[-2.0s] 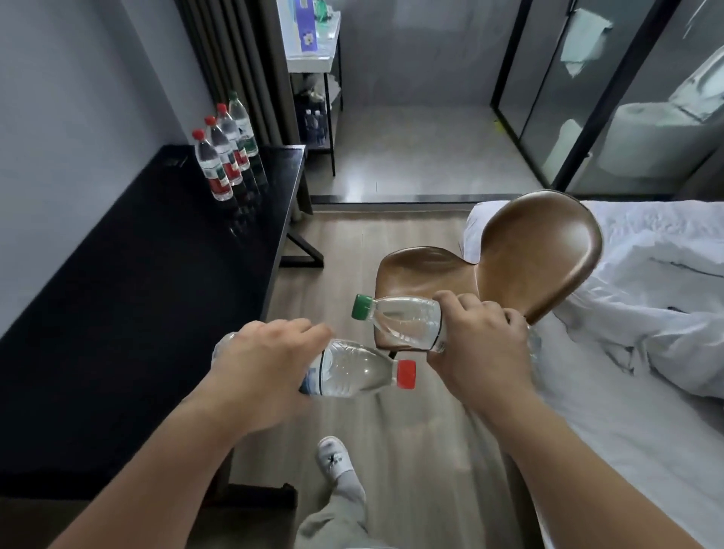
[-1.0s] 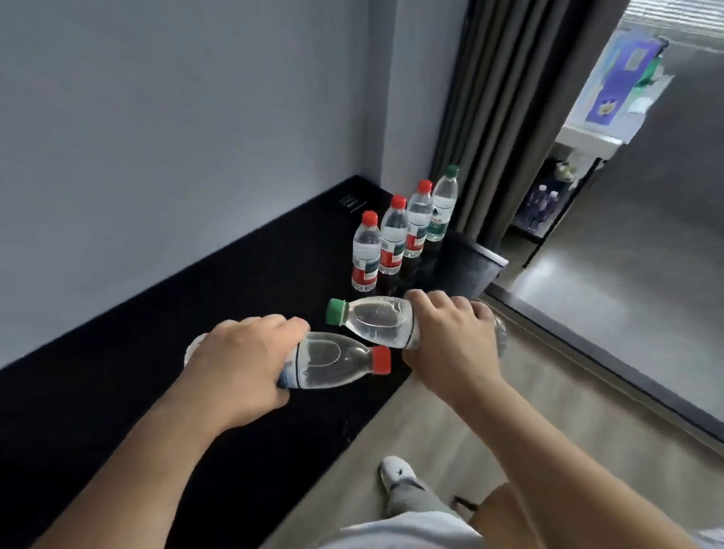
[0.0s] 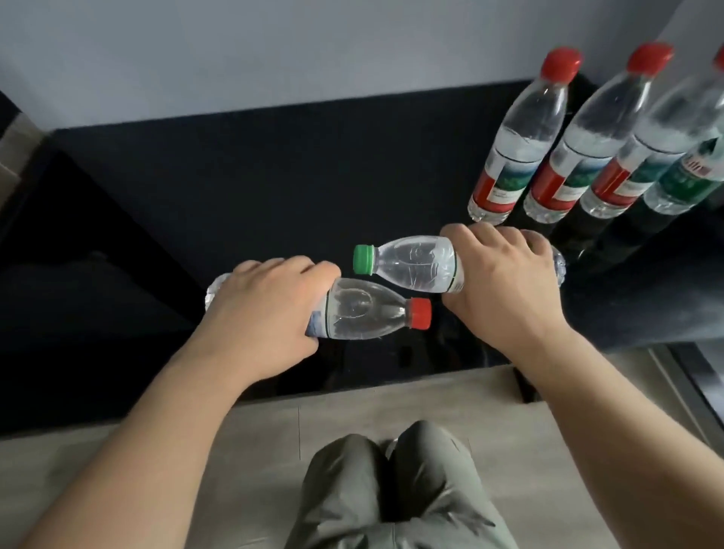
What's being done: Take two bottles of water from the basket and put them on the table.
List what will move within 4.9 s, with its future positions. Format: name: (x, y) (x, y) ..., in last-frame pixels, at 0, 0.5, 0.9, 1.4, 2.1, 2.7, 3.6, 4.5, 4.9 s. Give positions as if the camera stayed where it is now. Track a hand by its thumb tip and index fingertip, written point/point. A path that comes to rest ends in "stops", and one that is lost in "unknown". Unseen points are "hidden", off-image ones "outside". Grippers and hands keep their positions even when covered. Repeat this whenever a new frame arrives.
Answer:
red-capped water bottle: (317, 307) (380, 283) (368, 264) (387, 270) (395, 293) (402, 289) (540, 236) (680, 203) (685, 202)
green-capped water bottle: (459, 264) (493, 252) (507, 258) (493, 266) (501, 276) (495, 276) (615, 229) outside outside
left hand: (307, 332)/(328, 294) (378, 327)/(383, 266) (410, 287)/(378, 240) (423, 291)/(390, 246) (426, 309)/(348, 202) (420, 303)/(430, 209) (557, 248)/(593, 159) (687, 211)/outside (675, 216)/outside
right hand: (450, 299)/(453, 239) (470, 286)/(485, 232) (463, 272)/(483, 231) (447, 278)/(477, 236) (469, 293)/(592, 192) (455, 282)/(501, 192) (581, 235)/(644, 151) (717, 203)/outside outside

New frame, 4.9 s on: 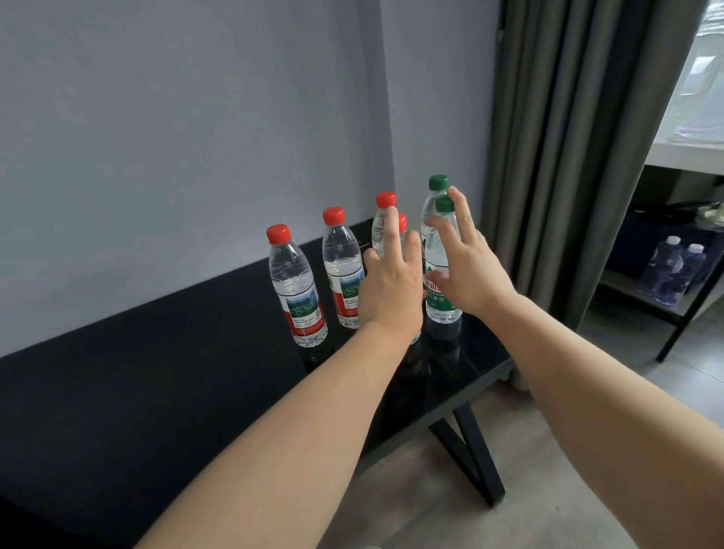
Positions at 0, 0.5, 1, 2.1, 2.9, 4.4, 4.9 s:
left hand: (409, 296)/(402, 232) (393, 307)/(386, 218) (250, 446)/(184, 371) outside unknown
right hand: (433, 276)/(428, 222) (426, 286)/(437, 223) (292, 400)/(329, 318) outside unknown

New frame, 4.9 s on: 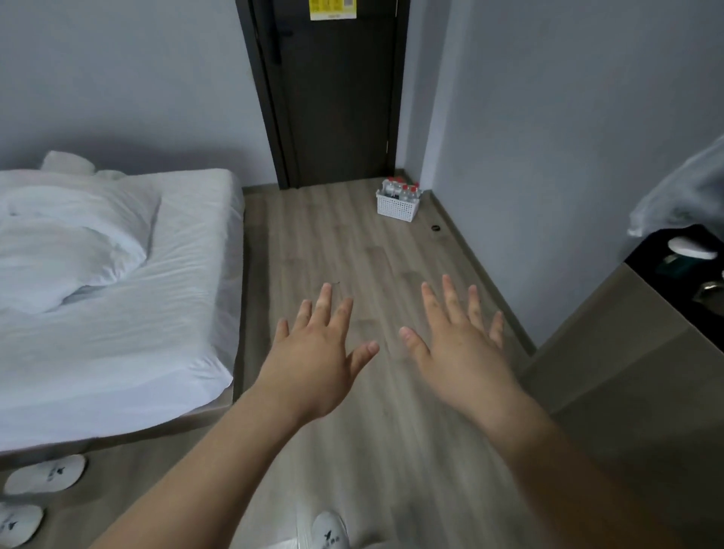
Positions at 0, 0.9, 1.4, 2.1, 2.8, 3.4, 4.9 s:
left hand: (375, 340)/(347, 289) (380, 132)/(369, 119) (369, 94)/(365, 85) (397, 77)/(394, 69) (398, 95)/(397, 95) (401, 166)/(401, 159) (400, 189)/(400, 187)
right hand: (405, 323)/(428, 278) (393, 129)/(407, 115) (384, 98)/(399, 89) (405, 81)/(418, 77) (403, 95)/(415, 91) (405, 165)/(414, 159) (407, 190)/(408, 191)

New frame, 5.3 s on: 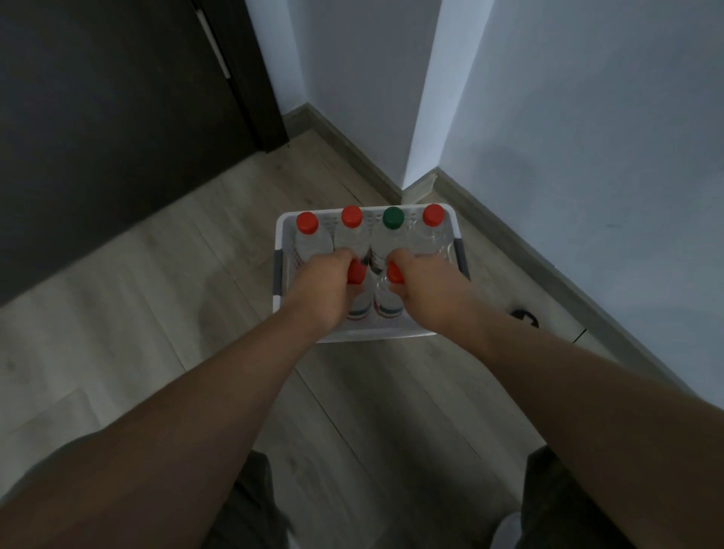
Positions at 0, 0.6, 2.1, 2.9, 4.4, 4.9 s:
red-capped water bottle: (358, 295) (355, 291) (357, 220) (359, 268) hidden hidden
red-capped water bottle: (390, 294) (396, 291) (451, 211) (491, 227) hidden hidden
left hand: (360, 280)/(358, 274) (377, 307)/(360, 268) (408, 181)/(368, 189) (353, 288)/(370, 235) unknown
right hand: (395, 283)/(392, 275) (381, 309)/(391, 274) (411, 210)/(422, 189) (481, 240)/(491, 200) unknown

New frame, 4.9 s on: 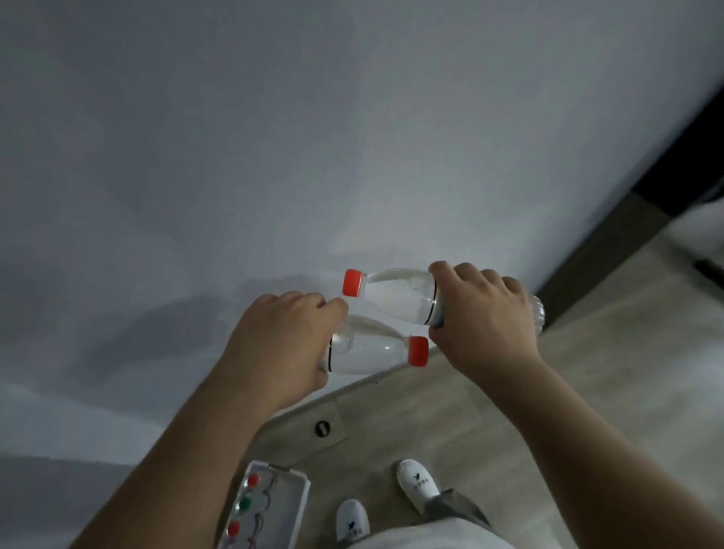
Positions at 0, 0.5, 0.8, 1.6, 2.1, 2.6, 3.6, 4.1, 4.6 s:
red-capped water bottle: (326, 343) (566, 405) outside outside outside outside outside outside outside
red-capped water bottle: (442, 300) outside outside outside outside outside outside outside outside
left hand: (314, 365)/(333, 323) (559, 424)/(599, 401) outside outside outside outside outside outside outside
right hand: (443, 320)/(438, 283) (710, 495)/outside outside outside outside outside outside outside outside

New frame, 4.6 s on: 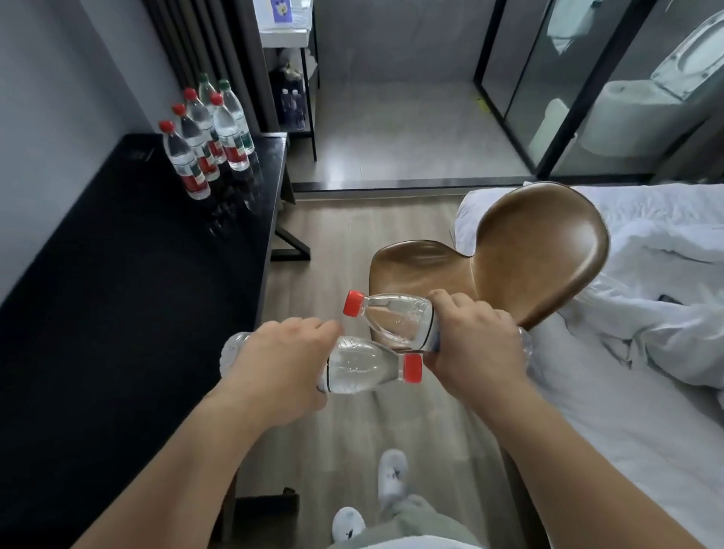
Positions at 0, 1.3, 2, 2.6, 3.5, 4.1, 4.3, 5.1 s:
red-capped water bottle: (321, 363) (183, 159) (214, 206) (239, 221) (229, 200) (240, 189) (240, 189) (233, 179)
red-capped water bottle: (437, 325) (236, 125) (221, 169) (232, 190) (240, 173) (247, 167) (247, 167) (238, 161)
left hand: (326, 374)/(332, 341) (191, 166)/(187, 150) (226, 211)/(208, 198) (251, 233)/(235, 219) (237, 197)/(218, 196) (250, 191)/(202, 184) (251, 191)/(220, 153) (234, 191)/(211, 158)
right hand: (436, 359)/(437, 317) (237, 139)/(221, 114) (229, 179)/(203, 166) (242, 203)/(223, 189) (241, 190)/(228, 174) (247, 184)/(234, 138) (243, 181)/(229, 139) (238, 172)/(216, 144)

